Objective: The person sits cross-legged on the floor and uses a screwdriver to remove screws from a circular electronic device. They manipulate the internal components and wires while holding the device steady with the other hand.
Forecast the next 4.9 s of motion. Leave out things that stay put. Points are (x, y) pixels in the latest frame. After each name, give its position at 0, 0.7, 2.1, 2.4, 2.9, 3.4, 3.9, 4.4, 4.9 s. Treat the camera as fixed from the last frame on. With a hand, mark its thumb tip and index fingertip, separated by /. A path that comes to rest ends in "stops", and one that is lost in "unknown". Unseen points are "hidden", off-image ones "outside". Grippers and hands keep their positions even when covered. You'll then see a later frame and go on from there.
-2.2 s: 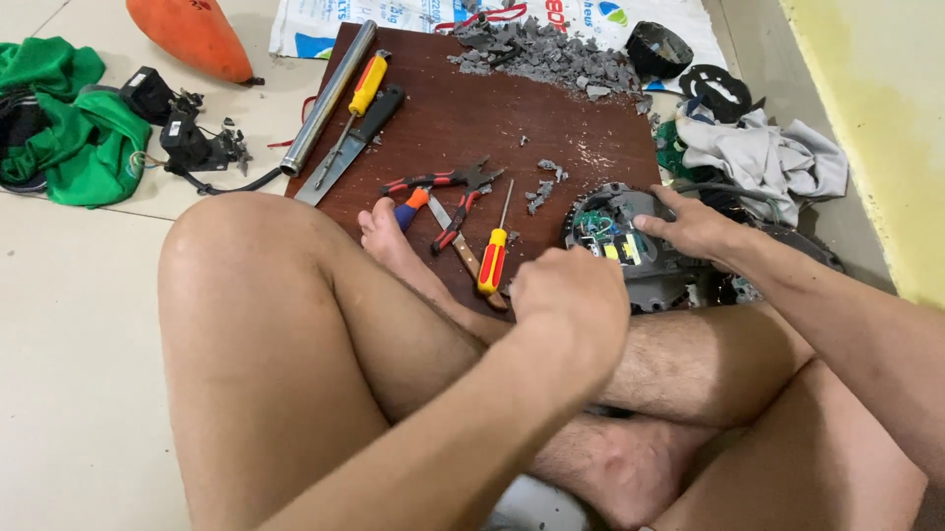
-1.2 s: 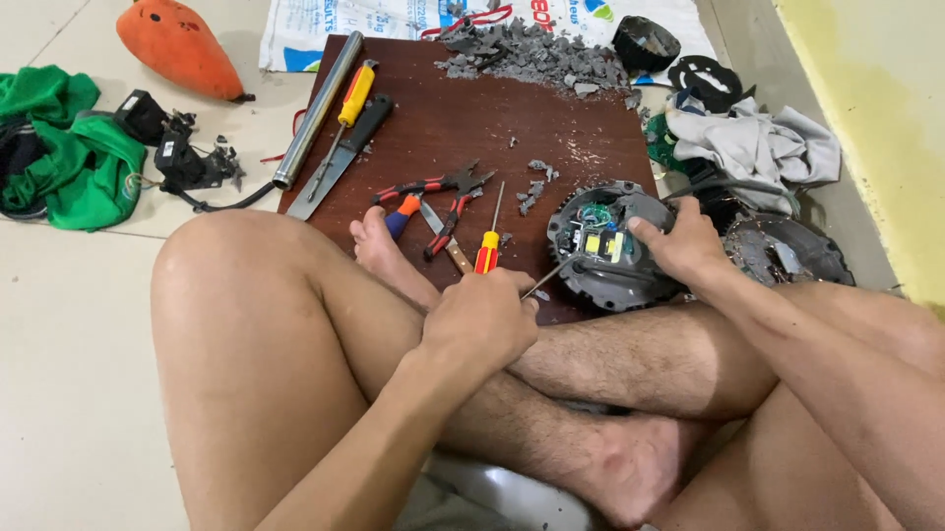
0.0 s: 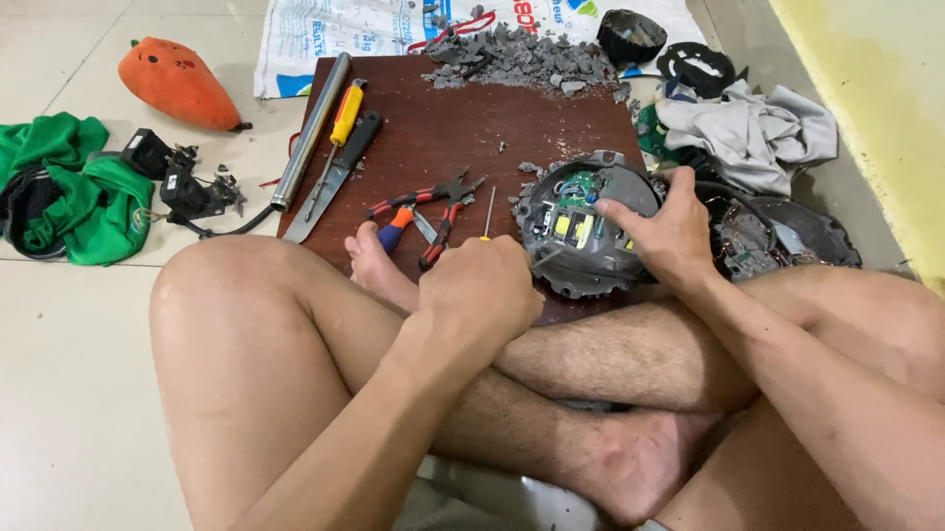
round grey electronic device with circuit board and black cable: (589, 226) (579, 248) (583, 241) (591, 242) (597, 244) (584, 259) (585, 251) stops
long flathead screwdriver with dark handle: (528, 284) (539, 284) (500, 285) (510, 290) (526, 296) (542, 303) (530, 269) (505, 286) (508, 273)
left hand: (508, 288)/(505, 290) (523, 297)/(506, 297) (478, 307)/(479, 305) (502, 270)/(492, 264) (532, 220)/(537, 243) (547, 317)/(549, 300) (510, 290)/(510, 288) (500, 307)/(502, 295) (494, 282)/(507, 275)
right hand: (594, 197)/(658, 178) (586, 215)/(624, 204) (579, 290)/(592, 294) (589, 221)/(634, 184) (591, 233)/(624, 212) (580, 242)/(626, 218) (579, 226)/(630, 197) (575, 235)/(620, 208) (569, 238)/(611, 205)

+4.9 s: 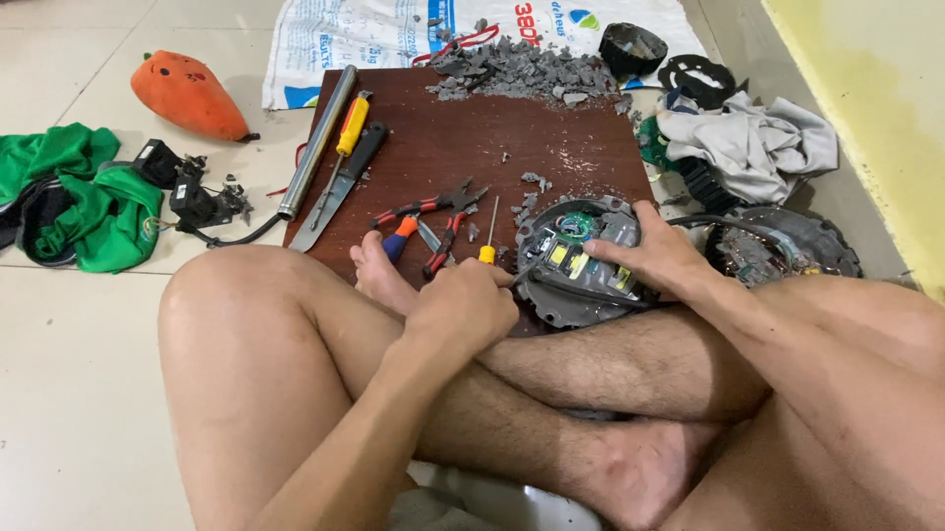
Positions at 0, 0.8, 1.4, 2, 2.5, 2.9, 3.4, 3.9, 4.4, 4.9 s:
long flathead screwdriver with dark handle: (512, 283) hidden hidden hidden hidden hidden hidden hidden (492, 276) (504, 283)
left hand: (499, 292)/(511, 285) (557, 299)/(562, 304) (494, 285)/(482, 290) (580, 270)/(572, 276) (608, 288)/(575, 280) (621, 332)/(570, 250) (545, 257)/(528, 256) (569, 283)/(548, 283) (473, 293)/(466, 287) (507, 279)/(499, 272)
right hand: (573, 248)/(616, 215) (583, 235)/(631, 207) (572, 253)/(608, 218) (583, 235)/(619, 201) (578, 237)/(619, 203) (589, 233)/(632, 208) (578, 239)/(620, 207) (579, 237)/(626, 203) (580, 230)/(623, 201) (569, 223)/(594, 192)

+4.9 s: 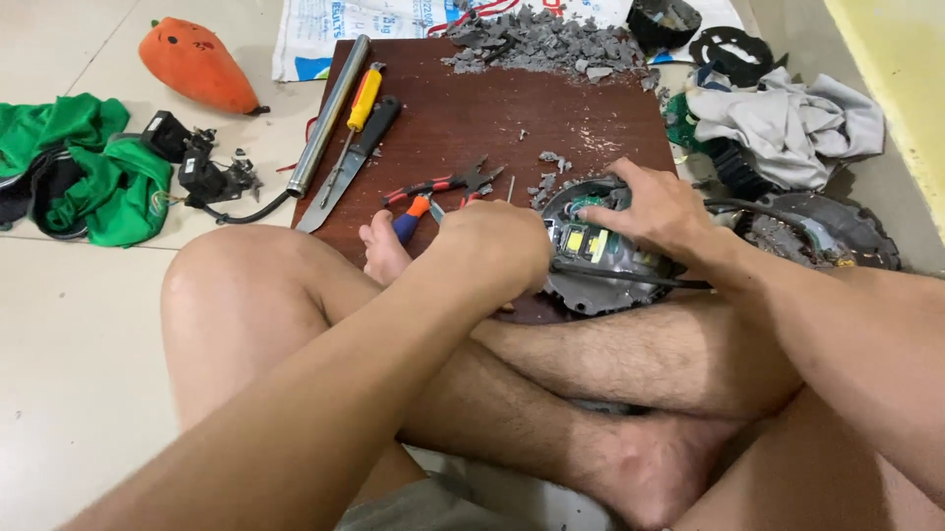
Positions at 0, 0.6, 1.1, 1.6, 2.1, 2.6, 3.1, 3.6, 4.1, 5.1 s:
round grey electronic device with circuit board and black cable: (610, 248) (600, 252) (598, 249) (601, 249) (606, 246) (609, 239) (605, 246) (604, 245) (606, 236) (547, 210)
long flathead screwdriver with dark handle: (513, 273) (528, 282) (517, 278) (536, 301) (518, 265) (504, 252) (498, 260) (516, 248) (512, 245) (474, 240)
left hand: (516, 270)/(507, 262) (512, 301)/(486, 292) (486, 292)/(472, 321) (533, 351)/(529, 325) (496, 280)/(496, 275) (500, 264)/(517, 255) (490, 266)/(509, 260) (490, 267)/(489, 275) (508, 253)/(493, 263) (535, 270)/(515, 279)
right hand: (583, 210)/(611, 176) (578, 220)/(597, 184) (580, 219)/(597, 186) (590, 216)/(615, 176) (595, 215)/(623, 187) (605, 202)/(629, 184) (604, 208)/(625, 182) (607, 210)/(625, 186) (627, 194)/(631, 176) (622, 167)/(664, 163)

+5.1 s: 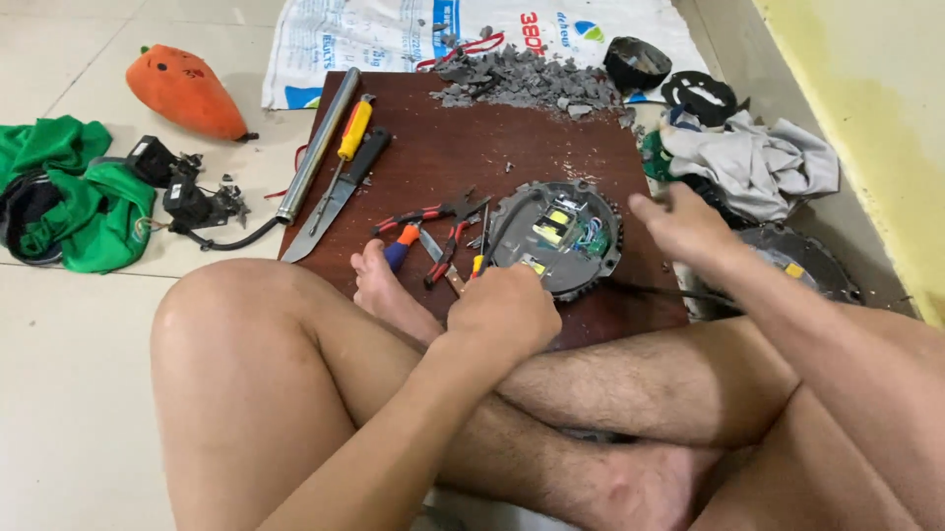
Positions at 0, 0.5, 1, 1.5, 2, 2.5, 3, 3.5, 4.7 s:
round grey electronic device with circuit board and black cable: (554, 239) (562, 230) (549, 241) (560, 261) (568, 256) (576, 279) (580, 279) (592, 265) (588, 250)
long flathead screwdriver with dark handle: (483, 265) (548, 271) hidden hidden hidden (565, 333) (549, 335) (543, 305) (526, 291)
left hand: (542, 297)/(521, 304) (542, 282)/(549, 283) (543, 278)/(531, 281) (543, 303)/(521, 299) (569, 309)/(571, 318) (534, 347)/(550, 352) (516, 346)/(526, 340) (538, 312)/(514, 321) (496, 289)/(493, 300)
right hand: (624, 201)/(662, 197) (609, 237)/(613, 245) (576, 253)/(573, 300) (546, 224)/(564, 200) (576, 223)/(600, 227) (594, 228)/(606, 237) (600, 227)/(610, 237) (620, 217)/(630, 227) (624, 202)/(641, 206)

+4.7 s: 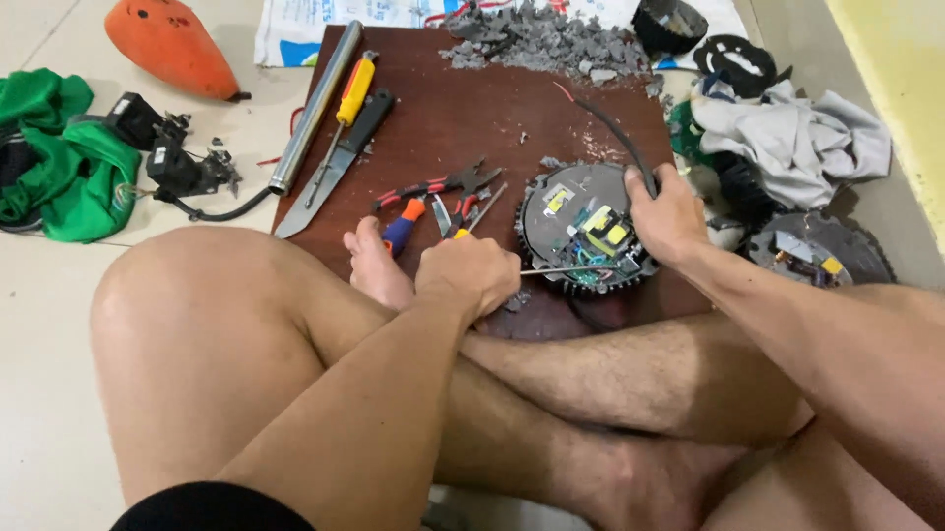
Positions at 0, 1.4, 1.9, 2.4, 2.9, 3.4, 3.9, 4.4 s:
round grey electronic device with circuit board and black cable: (589, 227) (598, 253) (596, 263) (629, 241) (629, 249) (621, 227) (625, 214) (625, 213)
long flathead screwdriver with dark handle: (521, 273) (532, 271) (527, 276) (424, 200) (507, 264) (513, 277) (543, 287) (484, 270)
left hand: (488, 271)/(486, 282) (500, 248)/(496, 265) (524, 249)/(490, 266) (417, 215)/(404, 221) (499, 273)/(497, 278) (508, 283)/(506, 285) (531, 292)/(530, 290) (479, 312)/(463, 283)
right hand: (629, 174)/(648, 178) (622, 196)/(632, 227) (625, 200)/(639, 225) (707, 206)/(717, 209) (632, 266)/(675, 221) (610, 263)/(677, 202) (614, 229)/(671, 204) (609, 224)/(667, 203)

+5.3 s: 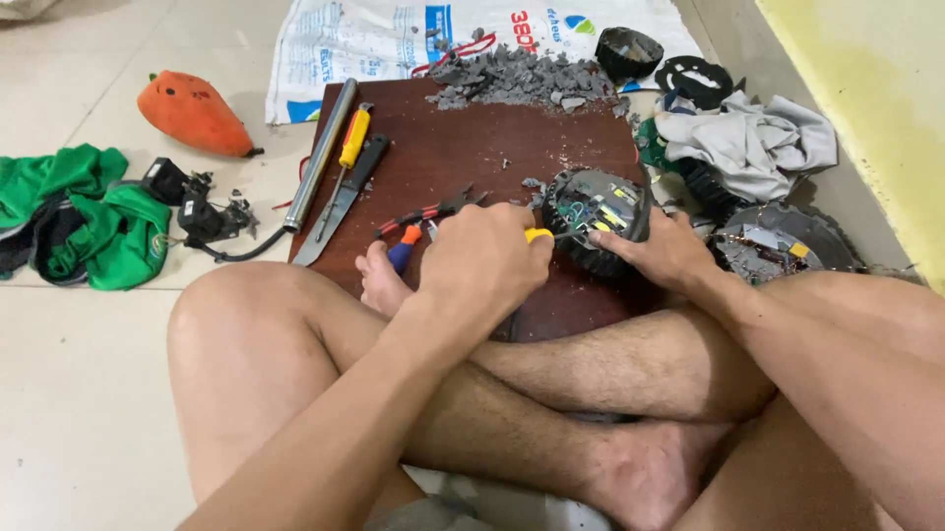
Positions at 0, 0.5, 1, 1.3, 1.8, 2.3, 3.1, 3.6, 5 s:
small yellow and red screwdriver: (534, 236) (537, 233) (539, 230) (529, 269) (525, 290) (523, 285) (534, 291) (531, 269) (517, 281)
left hand: (544, 239)/(530, 242) (553, 220)/(531, 219) (538, 235)/(517, 241) (526, 281)/(504, 281) (521, 288)/(522, 309) (529, 305)/(507, 297) (536, 296)/(531, 323) (518, 287)/(517, 275) (517, 289)/(504, 277)
right hand: (584, 233)/(634, 211) (580, 233)/(633, 215) (578, 238)/(634, 220) (609, 197)/(661, 197) (596, 179)/(633, 189) (599, 171)/(636, 182) (596, 176)/(633, 189) (598, 172)/(630, 183) (584, 184)/(619, 182)

